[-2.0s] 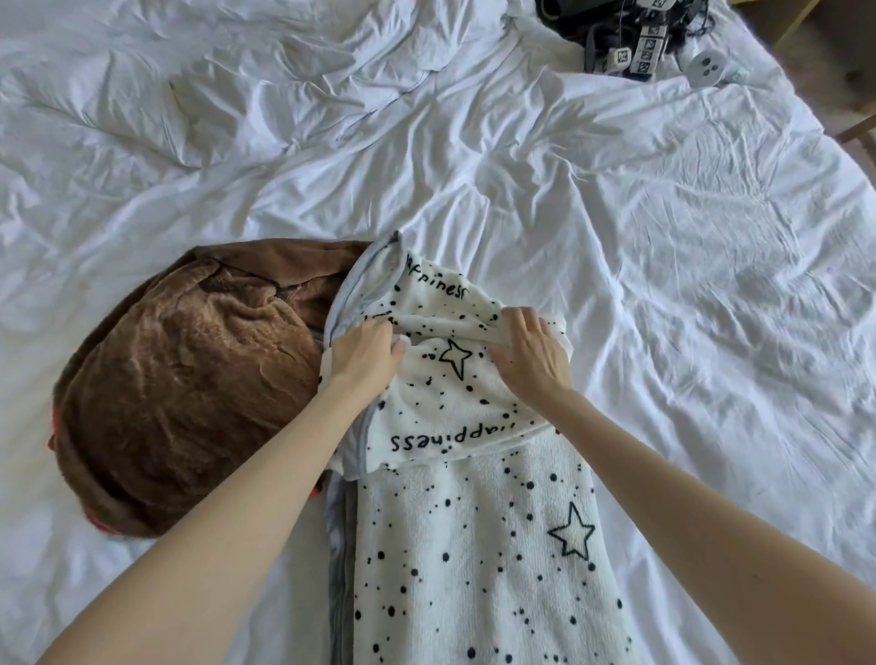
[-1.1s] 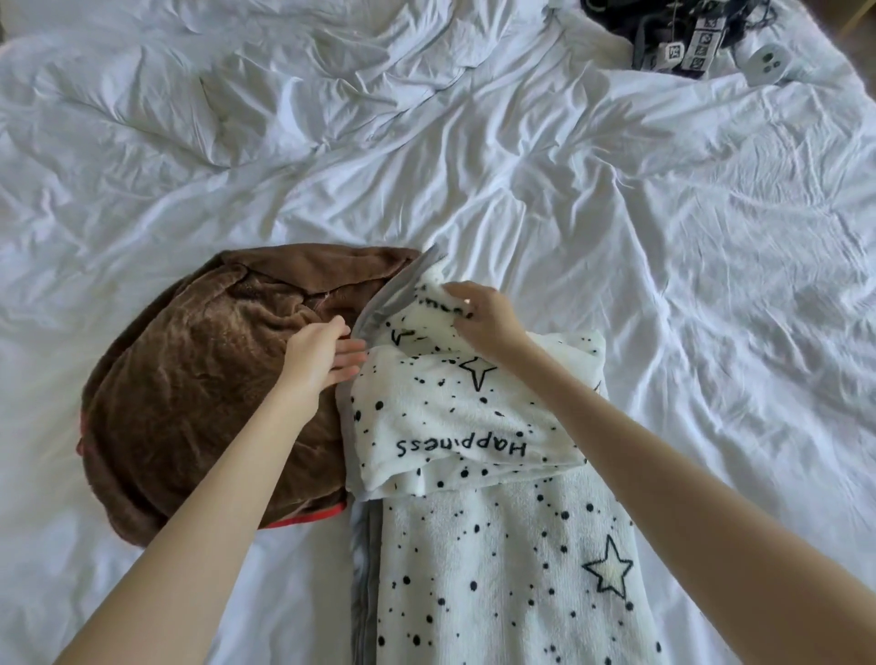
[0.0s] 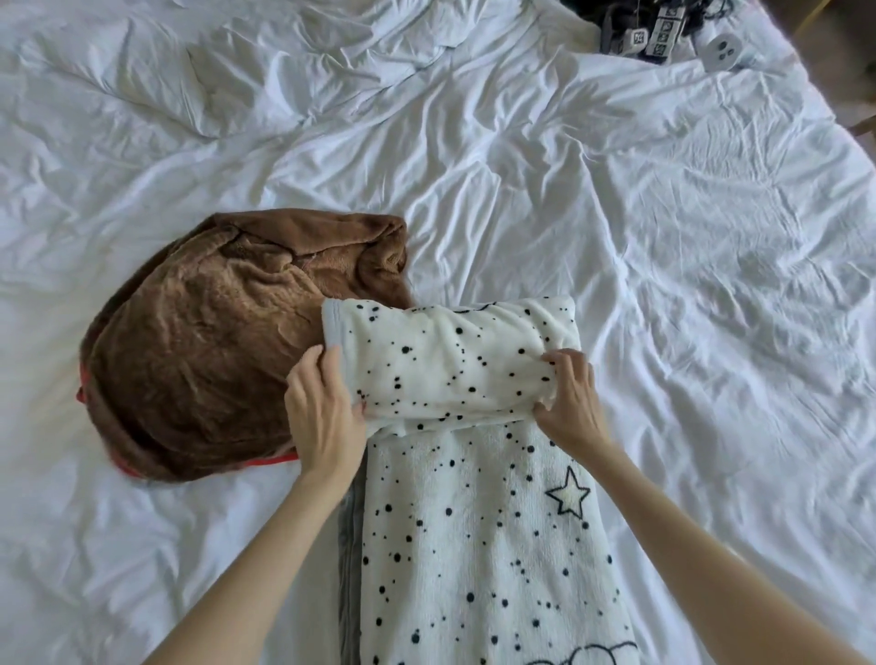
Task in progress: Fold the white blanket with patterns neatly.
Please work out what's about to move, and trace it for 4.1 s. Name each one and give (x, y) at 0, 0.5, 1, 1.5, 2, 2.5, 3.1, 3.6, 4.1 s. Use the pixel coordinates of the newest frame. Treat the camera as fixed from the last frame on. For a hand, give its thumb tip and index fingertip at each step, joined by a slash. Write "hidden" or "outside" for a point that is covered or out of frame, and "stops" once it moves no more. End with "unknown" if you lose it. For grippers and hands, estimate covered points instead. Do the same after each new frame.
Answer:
white patterned blanket: (468, 480) (469, 481) (469, 485) (468, 487) (477, 542) (477, 541) (476, 508) (474, 481) (472, 432)
left hand: (354, 409)/(337, 357) (371, 420)/(388, 374) (337, 419)/(383, 392) (382, 427)/(391, 394) (363, 482)/(407, 449) (453, 404)/(453, 361) (412, 390)/(379, 363) (390, 334)/(379, 311) (395, 276)/(361, 215)
right hand: (541, 408)/(543, 365) (595, 397)/(576, 388) (540, 393)/(540, 370) (562, 406)/(552, 383) (613, 474)/(594, 460) (502, 406)/(503, 364) (539, 388)/(552, 391) (553, 347)/(561, 334) (561, 275)/(584, 257)

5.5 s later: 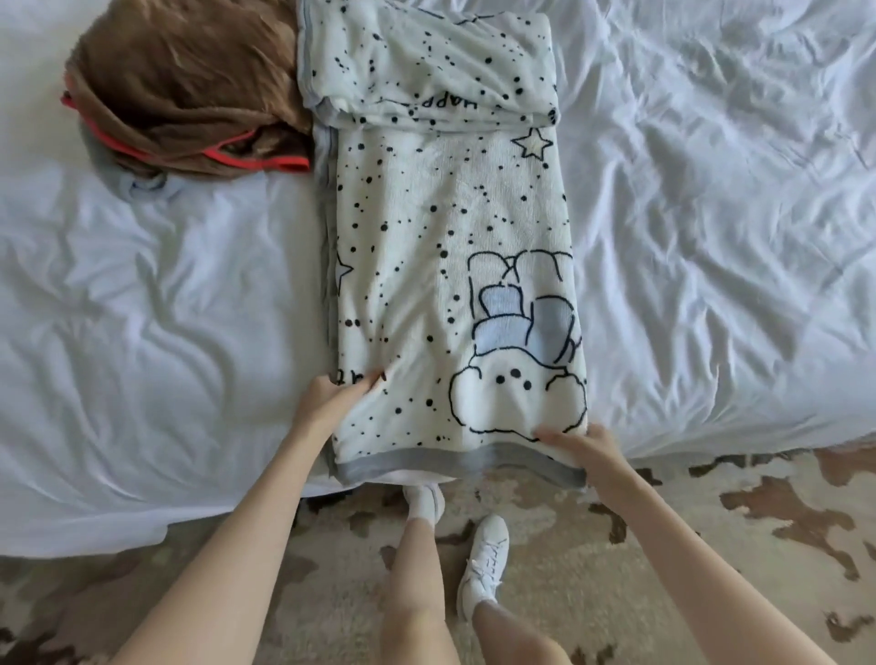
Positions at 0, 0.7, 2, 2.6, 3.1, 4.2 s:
white patterned blanket: (449, 250) (457, 271) (448, 87) (443, 120) (450, 133) outside
left hand: (384, 364)/(355, 396) (344, 338)/(341, 335) (324, 146)/(318, 172) (350, 227)/(316, 269) (337, 257)/(334, 305) outside
right hand: (532, 435)/(540, 428) (597, 346)/(594, 357) (555, 156)/(579, 144) (542, 249)/(543, 255) (568, 273)/(569, 280) (494, 6)/outside

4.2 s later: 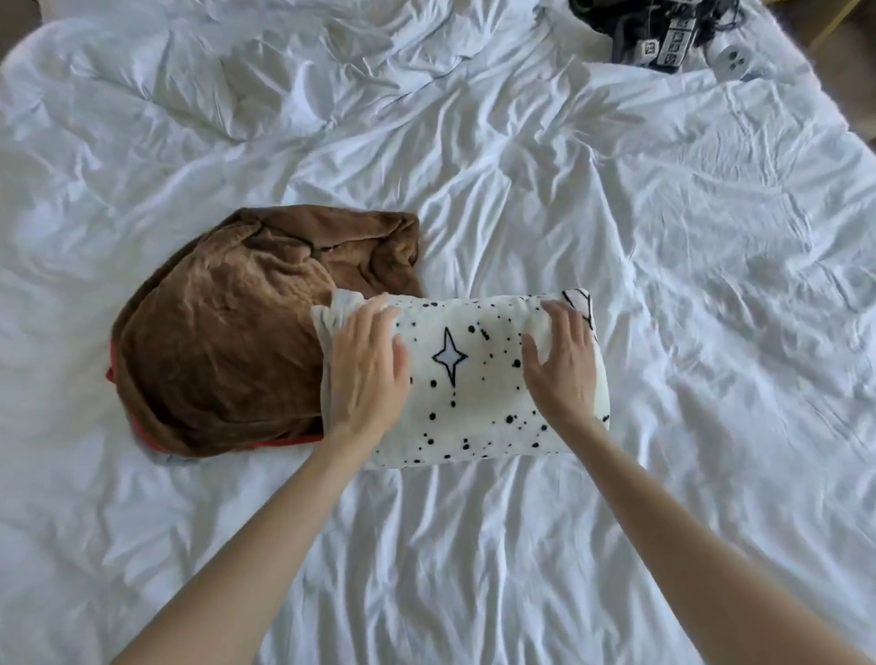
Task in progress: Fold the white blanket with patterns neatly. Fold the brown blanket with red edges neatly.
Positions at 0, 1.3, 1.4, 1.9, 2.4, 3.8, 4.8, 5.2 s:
white patterned blanket: (463, 380) (474, 369) (481, 375) (577, 397) (579, 392) hidden hidden hidden
brown blanket with red edges: (239, 329) (239, 329) (239, 329) (239, 329) (246, 326) (274, 325) (326, 208) (345, 253)
left hand: (394, 336)/(393, 311) (434, 317)/(409, 320) (435, 323)/(418, 325) (529, 323)/(518, 332) (439, 303)/(438, 301) (145, 258)/(135, 243) outside unknown
right hand: (527, 335)/(543, 305) (563, 353)/(568, 369) (568, 357)/(568, 369) (689, 364)/(682, 388) (606, 319)/(642, 291) (291, 255)/(299, 239) unknown

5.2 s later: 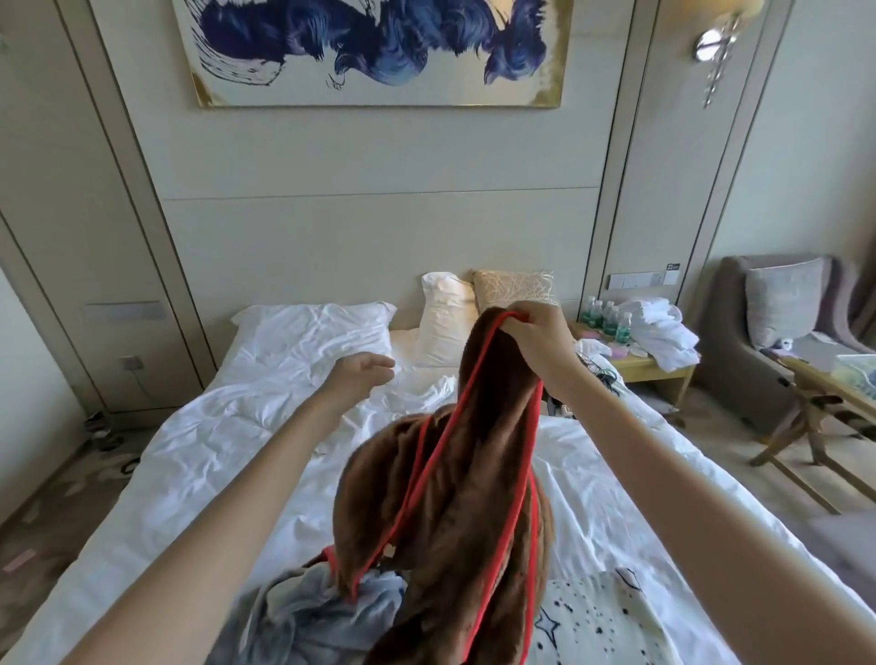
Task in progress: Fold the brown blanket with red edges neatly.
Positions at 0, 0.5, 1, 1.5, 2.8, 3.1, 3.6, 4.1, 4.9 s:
brown blanket with red edges: (452, 500) (475, 510) (493, 472) (490, 477) (462, 526) (460, 525) (455, 514) (442, 559) (399, 474)
left hand: (393, 374)/(395, 365) (458, 350)/(462, 354) (412, 353)/(425, 367) (511, 262)/(488, 282) (462, 343)/(463, 349) (394, 410)/(402, 391) (306, 438)/(306, 466) (404, 409)/(424, 385) (233, 309)/(247, 305)
right hand: (504, 323)/(496, 328) (505, 302)/(503, 304) (589, 290)/(590, 296) (514, 302)/(519, 307) (457, 381)/(458, 364) (458, 348)/(456, 354) (497, 337)/(496, 331) (406, 389)/(410, 368) (444, 385)/(439, 391)

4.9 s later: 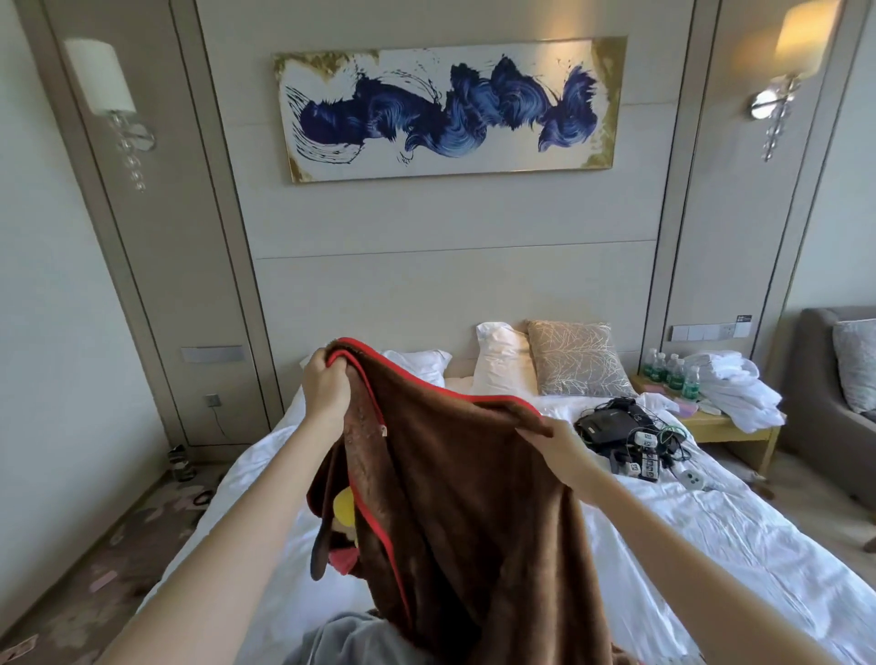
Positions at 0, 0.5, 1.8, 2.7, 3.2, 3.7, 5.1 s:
brown blanket with red edges: (472, 514) (436, 399) (430, 659) (426, 643) outside outside (432, 661)
left hand: (337, 355)/(350, 352) (280, 192)/(294, 186) (297, 514)/(305, 506) (325, 494)/(336, 485) (380, 525)/(369, 540) (372, 522)/(364, 523) (405, 473)/(411, 471)
right hand: (516, 430)/(512, 436) (482, 206)/(468, 207) (461, 539)/(489, 546) (440, 514)/(482, 514) (435, 514)/(447, 499) (407, 522)/(411, 525) (406, 474)/(431, 478)

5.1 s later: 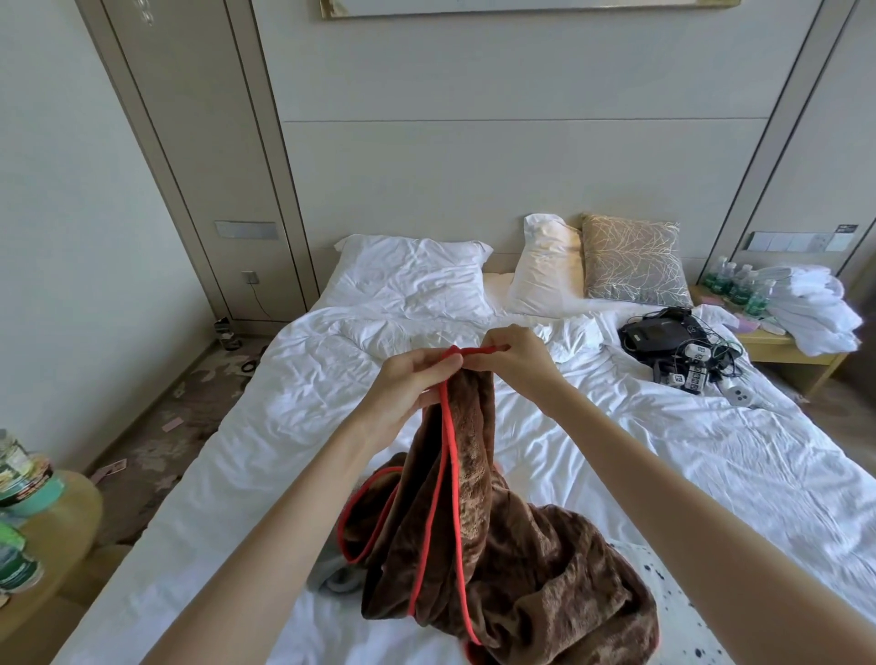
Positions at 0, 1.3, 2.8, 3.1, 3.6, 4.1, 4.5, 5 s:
brown blanket with red edges: (479, 542) (426, 459) (415, 522) (432, 526) (426, 502) (433, 496) (442, 508) (424, 471)
left hand: (459, 358)/(465, 357) (248, 291)/(267, 284) (273, 406)/(281, 414) (390, 424)/(403, 402) (366, 367)/(373, 384) (349, 391)/(345, 381) (423, 407)/(425, 412) (354, 349)/(361, 349)
right hand: (459, 360)/(487, 367) (478, 388)/(481, 379) (435, 423)/(463, 418) (424, 424)/(429, 414) (450, 447)/(474, 440) (476, 424)/(494, 419) (435, 405)/(446, 404) (471, 373)/(508, 387)

